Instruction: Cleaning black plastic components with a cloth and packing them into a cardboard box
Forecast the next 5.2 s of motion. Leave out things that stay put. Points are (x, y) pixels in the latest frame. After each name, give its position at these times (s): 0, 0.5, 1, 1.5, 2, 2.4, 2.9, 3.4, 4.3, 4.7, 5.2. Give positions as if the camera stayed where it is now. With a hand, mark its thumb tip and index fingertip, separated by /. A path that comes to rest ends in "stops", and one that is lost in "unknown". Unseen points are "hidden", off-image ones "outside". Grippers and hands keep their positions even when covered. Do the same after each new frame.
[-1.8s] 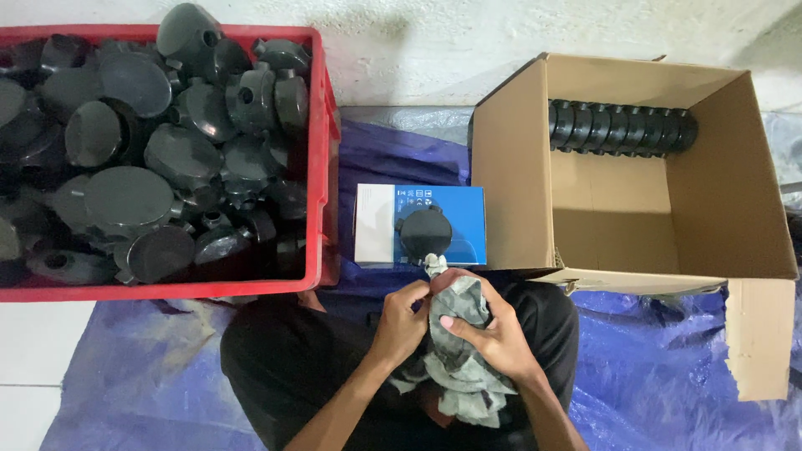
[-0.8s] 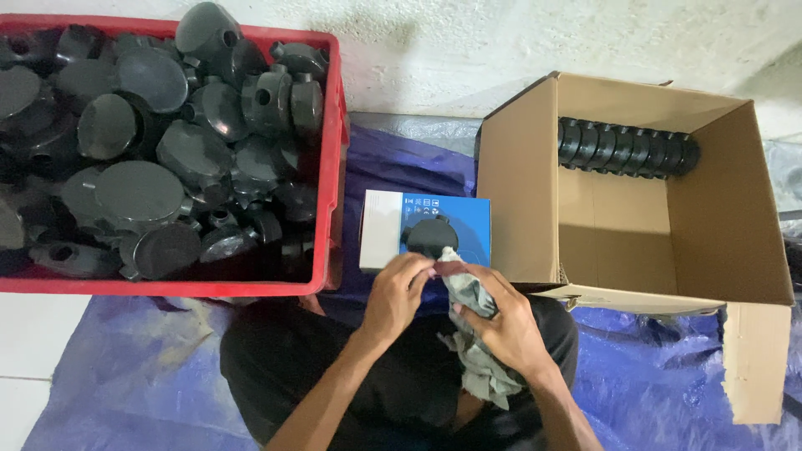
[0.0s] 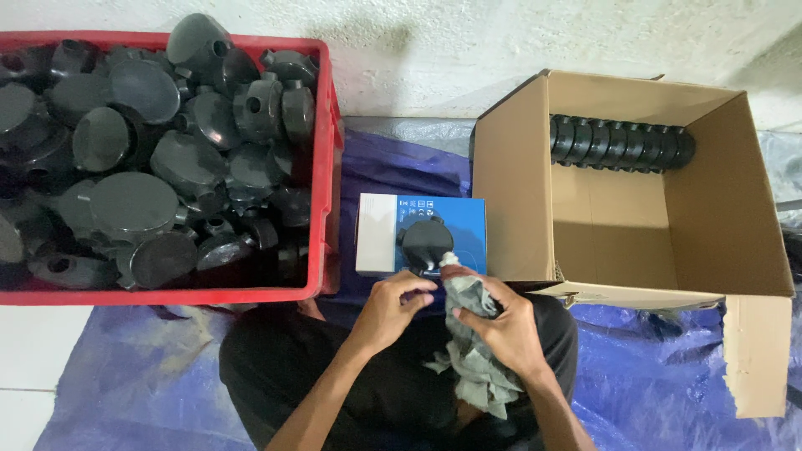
grey cleaning cloth: (475, 341) (472, 313) (465, 314) (468, 311) (467, 328) (465, 330) (470, 334) (461, 324) (469, 305) (472, 293) (474, 297)
left hand: (432, 298)/(439, 289) (420, 271)/(412, 235) stops
right hand: (453, 313)/(455, 275) (446, 275)/(432, 247) (444, 269)/(428, 241) (446, 261)/(437, 237) (450, 279)/(435, 250) (452, 280)/(436, 247) (454, 284)/(436, 258) (451, 284)/(440, 251) (439, 251)/(418, 239) (450, 233)/(432, 220) (454, 241)/(436, 225)

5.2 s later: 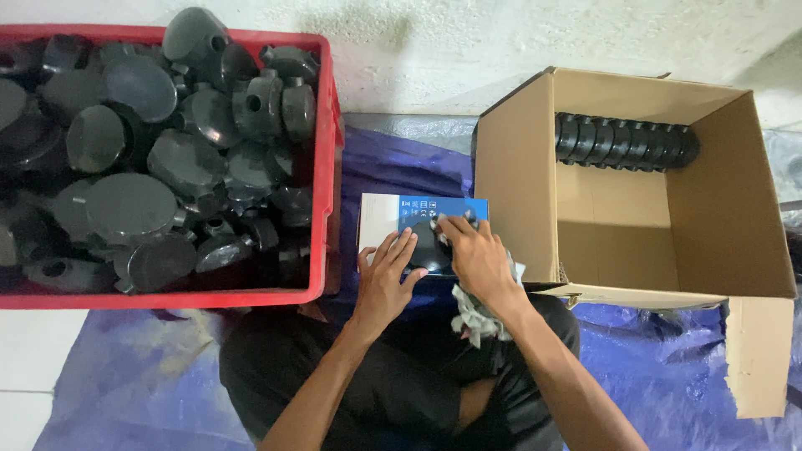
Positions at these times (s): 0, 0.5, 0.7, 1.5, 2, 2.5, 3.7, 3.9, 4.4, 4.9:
grey cleaning cloth: (479, 299) (475, 337) (473, 328) (475, 337) (477, 337) (477, 327) (473, 315) (472, 293) (476, 306) (477, 314)
left hand: (426, 273)/(416, 239) (425, 272)/(416, 238) (424, 272)/(415, 237) (425, 272)/(416, 237) (424, 272)/(415, 237) (425, 274)/(416, 237) (426, 272)/(392, 224) stops
right hand: (458, 243)/(440, 226) (459, 290)/(436, 266) (459, 271)/(440, 250) (458, 289)/(433, 267) (455, 288)/(431, 268) (457, 272)/(437, 253) (445, 257)/(427, 254) (435, 240)/(421, 237) (449, 255)/(426, 244) (435, 265)/(414, 253)

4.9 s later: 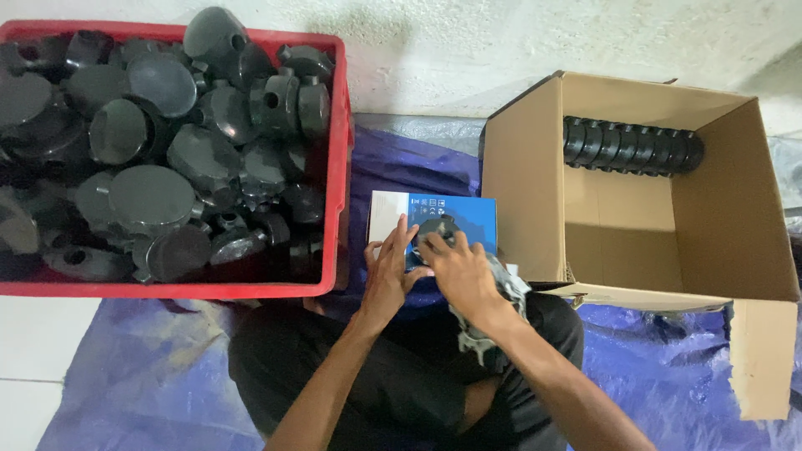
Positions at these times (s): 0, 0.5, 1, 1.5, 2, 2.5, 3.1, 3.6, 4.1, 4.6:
grey cleaning cloth: (485, 311) (485, 329) (489, 332) (489, 327) (486, 312) (471, 300) (479, 310) (506, 341) (488, 331) (481, 333)
round black plastic component: (435, 242) (435, 243) (436, 241) (436, 241) (435, 242) (434, 240) (436, 241) (448, 244) (448, 250) (449, 251)
left hand: (434, 274)/(407, 219) (435, 275)/(404, 217) (436, 274)/(405, 218) (435, 274)/(405, 218) (434, 274)/(417, 226) (427, 274)/(413, 221) (435, 273)/(418, 225) (456, 266)/(443, 214) (451, 279)/(449, 233) (449, 279)/(449, 233)
right hand: (444, 262)/(424, 250) (449, 271)/(439, 258) (462, 281)/(439, 267) (476, 270)/(453, 254) (463, 254)/(443, 239) (431, 259)/(423, 243) (465, 251)/(448, 234) (495, 279)/(481, 256) (487, 274)/(474, 249) (482, 278)/(470, 255)

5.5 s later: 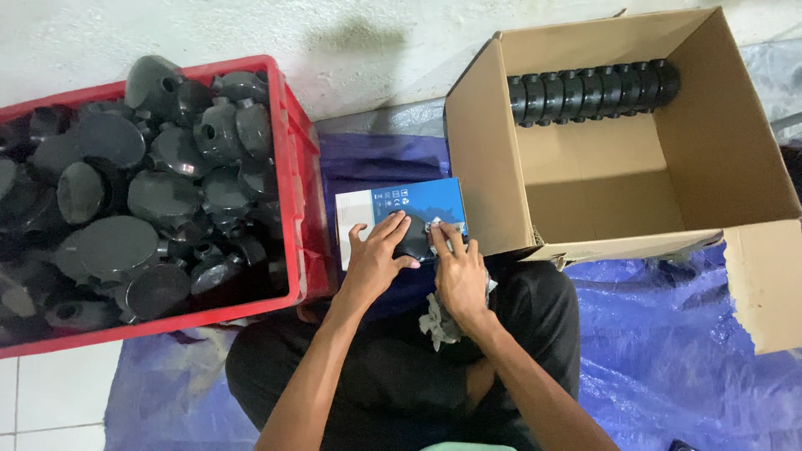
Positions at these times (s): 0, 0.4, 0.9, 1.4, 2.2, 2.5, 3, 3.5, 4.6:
grey cleaning cloth: (447, 303) (451, 314) (461, 308) (474, 295) (454, 302) (450, 312) (451, 311) (455, 315) (443, 332)
right hand: (446, 261)/(432, 229) (444, 267)/(436, 241) (446, 262)/(439, 227) (449, 250)/(432, 228) (446, 262)/(430, 232) (427, 267)/(432, 232) (433, 253)/(434, 238) (438, 276)/(435, 243) (427, 284)/(430, 253)

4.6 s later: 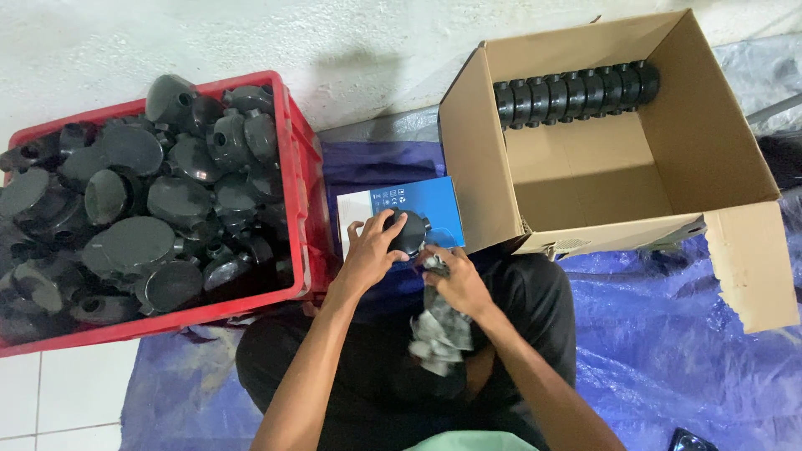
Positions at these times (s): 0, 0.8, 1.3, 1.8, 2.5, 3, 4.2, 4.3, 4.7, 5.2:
grey cleaning cloth: (440, 321) (467, 298) (442, 296) (466, 301) (423, 284) (439, 276) (454, 271) (453, 274) (447, 282) (455, 288)
right hand: (423, 275)/(425, 247) (443, 250)/(442, 226) (438, 247)/(433, 224) (451, 253)/(446, 225) (426, 238)/(428, 226) (431, 234)/(422, 217) (424, 219)/(421, 213) (422, 220)/(419, 212) (432, 242)/(421, 220) (432, 236)/(424, 222)

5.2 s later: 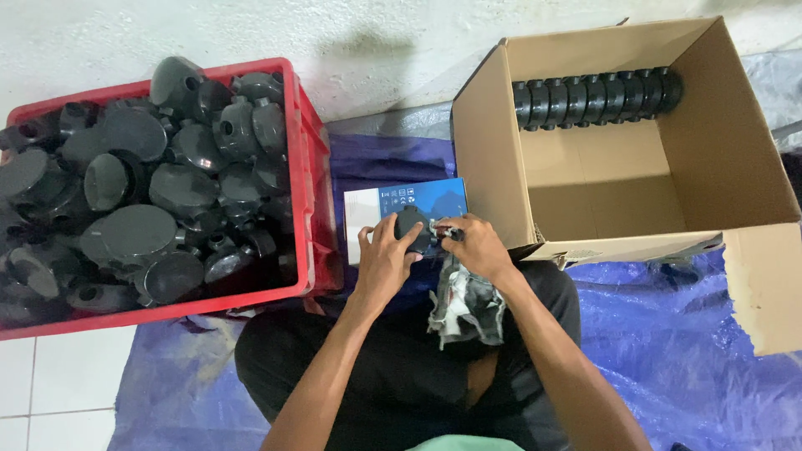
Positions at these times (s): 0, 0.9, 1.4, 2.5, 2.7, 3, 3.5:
grey cleaning cloth: (465, 294) (458, 285) (460, 256) (480, 307) (486, 308) (471, 292) (464, 276)
round black plastic component: (414, 229) (416, 233) (411, 234) (418, 235) (429, 219) (424, 230) (418, 230)
left hand: (420, 256)/(419, 226) (412, 260)/(418, 228) (412, 257)/(418, 230) (410, 255)/(436, 212) (427, 244)/(434, 190) (423, 262)/(421, 213) (419, 263)/(415, 214)
right hand: (444, 239)/(436, 224) (439, 230)/(428, 216) (420, 212)/(413, 211) (464, 252)/(462, 231) (477, 245)/(473, 223) (456, 243)/(442, 223) (452, 242)/(429, 224)

